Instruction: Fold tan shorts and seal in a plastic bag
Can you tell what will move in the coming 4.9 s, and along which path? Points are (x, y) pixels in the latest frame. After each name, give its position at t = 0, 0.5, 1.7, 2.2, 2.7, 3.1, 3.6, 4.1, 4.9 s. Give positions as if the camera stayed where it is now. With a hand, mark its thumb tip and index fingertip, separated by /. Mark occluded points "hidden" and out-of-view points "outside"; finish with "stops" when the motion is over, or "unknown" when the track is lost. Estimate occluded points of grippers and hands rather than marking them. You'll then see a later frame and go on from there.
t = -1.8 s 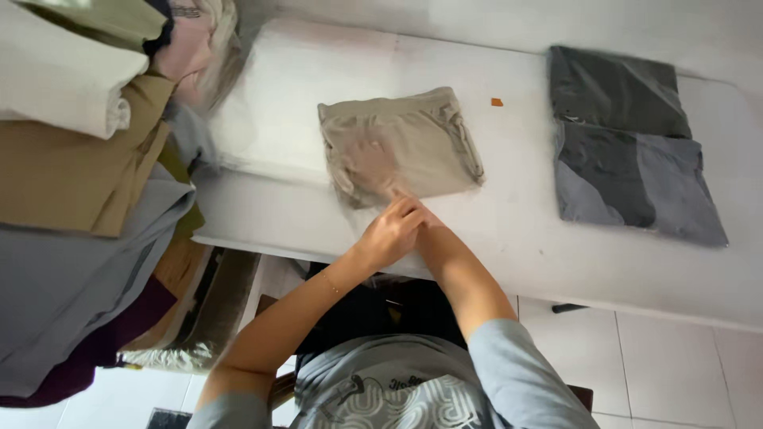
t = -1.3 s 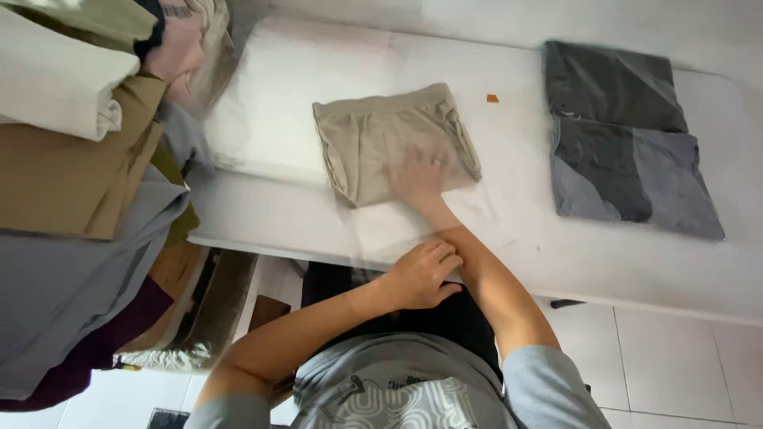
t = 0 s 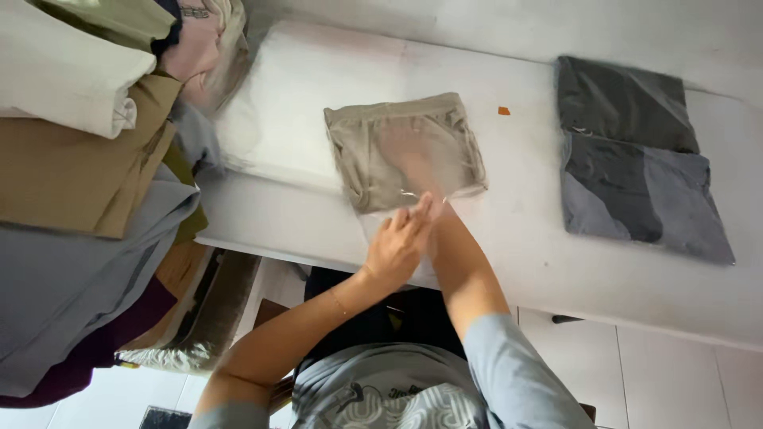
folded tan shorts: (405, 150) (403, 146) (405, 144) (406, 141) (413, 179) (410, 172) (424, 163) stops
clear plastic bag: (409, 176) (407, 172) (412, 168) (413, 174) (413, 214) (413, 206) (424, 198) stops
left hand: (413, 228)/(435, 205) (416, 233)/(439, 210) (419, 224)/(430, 216) (413, 239)/(429, 234) (362, 195)/(368, 189) (360, 181)/(340, 163) (413, 157)/(406, 133) (407, 175)/(397, 150) (416, 157)/(404, 127)
right hand: (380, 136)/(397, 114) (374, 128)/(385, 111) (375, 174)/(374, 158) (426, 167)/(448, 157) (415, 302)/(406, 280) (481, 173)/(496, 153) (461, 164)/(468, 146) (459, 181)/(467, 158) (443, 150)/(458, 130)

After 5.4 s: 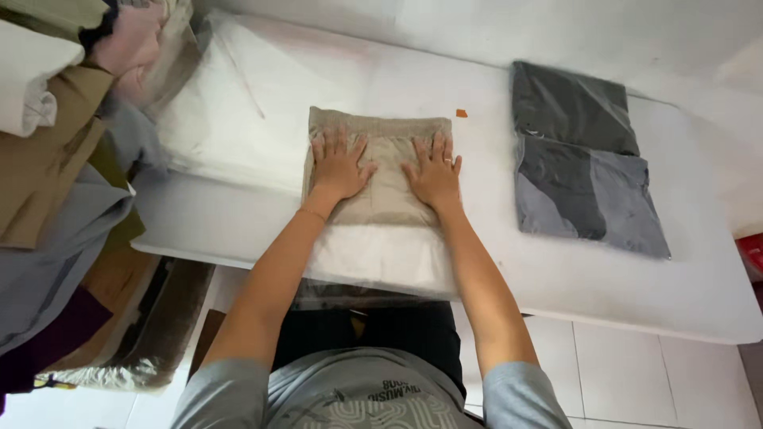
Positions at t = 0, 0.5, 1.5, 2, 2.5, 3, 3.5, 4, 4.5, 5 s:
clear plastic bag: (379, 200) (379, 200) (379, 200) (380, 201) (381, 200) (381, 186) (384, 170) (384, 169) (384, 181) (382, 179)
left hand: (376, 164)/(363, 138) (376, 166)/(360, 142) (350, 190)/(352, 181) (304, 224)/(306, 222) (302, 270)/(312, 239) (307, 217)/(306, 220) (307, 178)/(308, 191) (308, 175)/(307, 187) (293, 216)/(290, 230) (324, 229)/(306, 215)
right hand: (403, 163)/(415, 139) (401, 165)/(415, 144) (420, 181)/(420, 167) (467, 220)/(456, 223) (461, 228)/(457, 228) (455, 234)/(456, 224) (462, 198)/(462, 199) (468, 186)/(472, 184) (484, 209)/(478, 234) (462, 230)/(464, 221)

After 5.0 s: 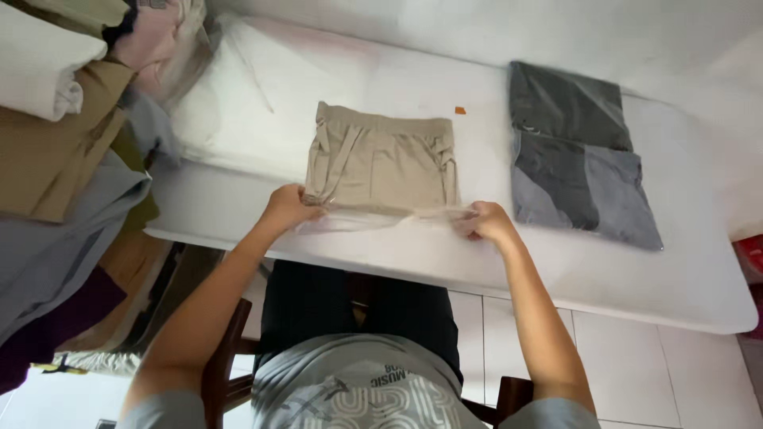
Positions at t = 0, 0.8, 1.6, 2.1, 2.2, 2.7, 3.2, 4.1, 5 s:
clear plastic bag: (383, 170) (382, 183) (381, 185) (379, 186) (379, 185) (380, 185) (380, 184) (381, 186) (383, 191)
left hand: (328, 218)/(310, 206) (333, 193)/(316, 198) (328, 194)/(319, 205) (320, 194)/(315, 204) (320, 193)/(317, 203) (320, 192)/(315, 199) (322, 186)/(313, 199) (324, 191)/(315, 200) (296, 212)/(304, 216)
right hand: (461, 222)/(463, 214) (450, 213)/(455, 216) (450, 211)/(453, 216) (449, 211)/(451, 214) (449, 210)/(451, 214) (451, 210)/(452, 214) (451, 210)/(453, 214) (453, 211)/(454, 216) (468, 226)/(452, 225)

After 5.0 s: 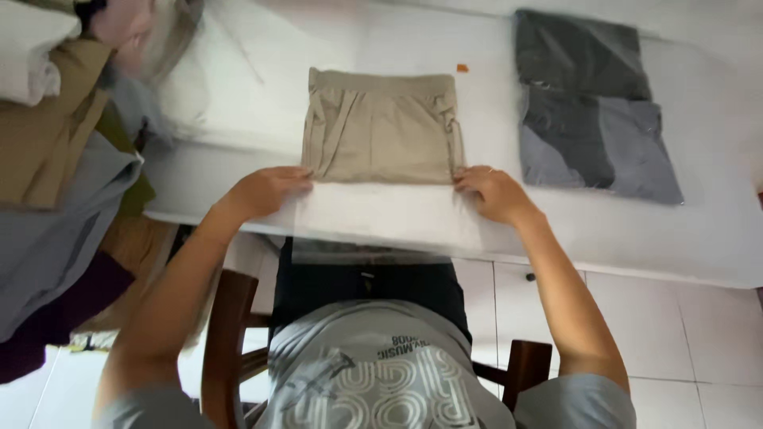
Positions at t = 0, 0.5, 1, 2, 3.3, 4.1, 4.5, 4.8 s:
folded tan shorts: (383, 127) (383, 127) (383, 127) (388, 123) (381, 131) (383, 133) (366, 128) (363, 126)
clear plastic bag: (381, 160) (380, 156) (381, 153) (402, 135) (401, 145) (400, 146) (385, 154) (378, 150)
left hand: (294, 188)/(303, 191) (327, 229)/(330, 224) (305, 188)/(309, 186) (327, 152)/(333, 145) (346, 176)/(345, 172) (333, 174)/(332, 168) (364, 195)/(367, 189) (358, 206)/(367, 197)
right hand: (473, 190)/(457, 191) (473, 226)/(450, 212) (473, 192)/(459, 188) (371, 191)/(380, 186) (392, 206)/(393, 201) (387, 218)/(382, 206) (471, 148)/(457, 141) (451, 128)/(446, 125)

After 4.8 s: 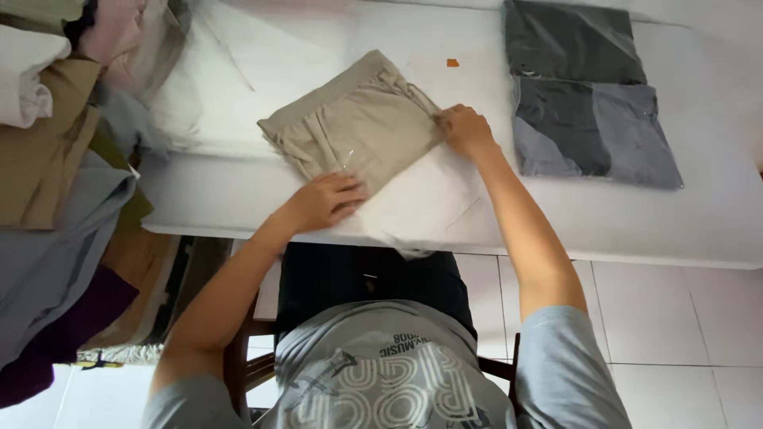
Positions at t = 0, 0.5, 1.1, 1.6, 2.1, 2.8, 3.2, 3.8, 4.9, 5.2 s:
folded tan shorts: (355, 125) (362, 124) (366, 124) (359, 123) (357, 121) (360, 124) (360, 123) (357, 121) (368, 114) (377, 88)
clear plastic bag: (372, 149) (370, 153) (371, 137) (362, 123) (360, 121) (360, 124) (360, 123) (357, 121) (368, 114) (377, 89)
left hand: (354, 206)/(363, 197) (304, 212)/(312, 204) (303, 177)/(301, 178) (299, 159)/(300, 167) (287, 151)/(292, 161) (290, 149)/(286, 159) (286, 151)/(284, 161) (287, 150)/(276, 154) (287, 150)/(283, 141) (262, 39)/(263, 55)
right hand: (445, 122)/(440, 120) (470, 163)/(459, 166) (463, 148)/(463, 148) (450, 130)/(450, 129) (448, 123)/(454, 128) (444, 119)/(452, 122) (445, 133)/(447, 124) (433, 137)/(442, 133) (464, 99)/(457, 104) (513, 31)/(506, 35)

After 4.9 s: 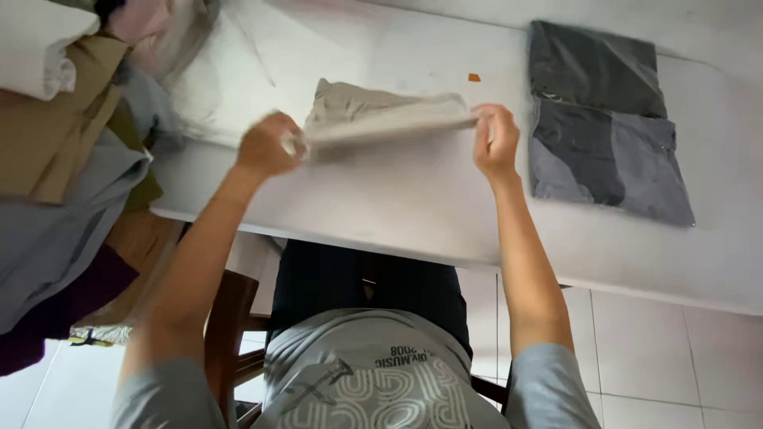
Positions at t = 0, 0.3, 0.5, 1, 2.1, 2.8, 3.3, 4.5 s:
folded tan shorts: (387, 119) (401, 95) (403, 128) (407, 153) (378, 142) (399, 157) (418, 172) (414, 175)
clear plastic bag: (387, 119) (401, 96) (403, 129) (406, 154) (377, 143) (399, 158) (418, 173) (415, 177)
left hand: (302, 147)/(299, 137) (293, 35)/(291, 49) (325, 57)/(321, 58) (360, 104)/(344, 93) (385, 119)/(395, 102) (333, 175)/(333, 181) (345, 188)/(314, 165) (361, 123)/(351, 103)
right hand: (486, 115)/(478, 119) (544, 53)/(536, 56) (509, 74)/(505, 92) (480, 113)/(494, 108) (436, 204)/(436, 210) (358, 222)/(367, 203) (445, 147)/(460, 139) (376, 123)/(364, 107)

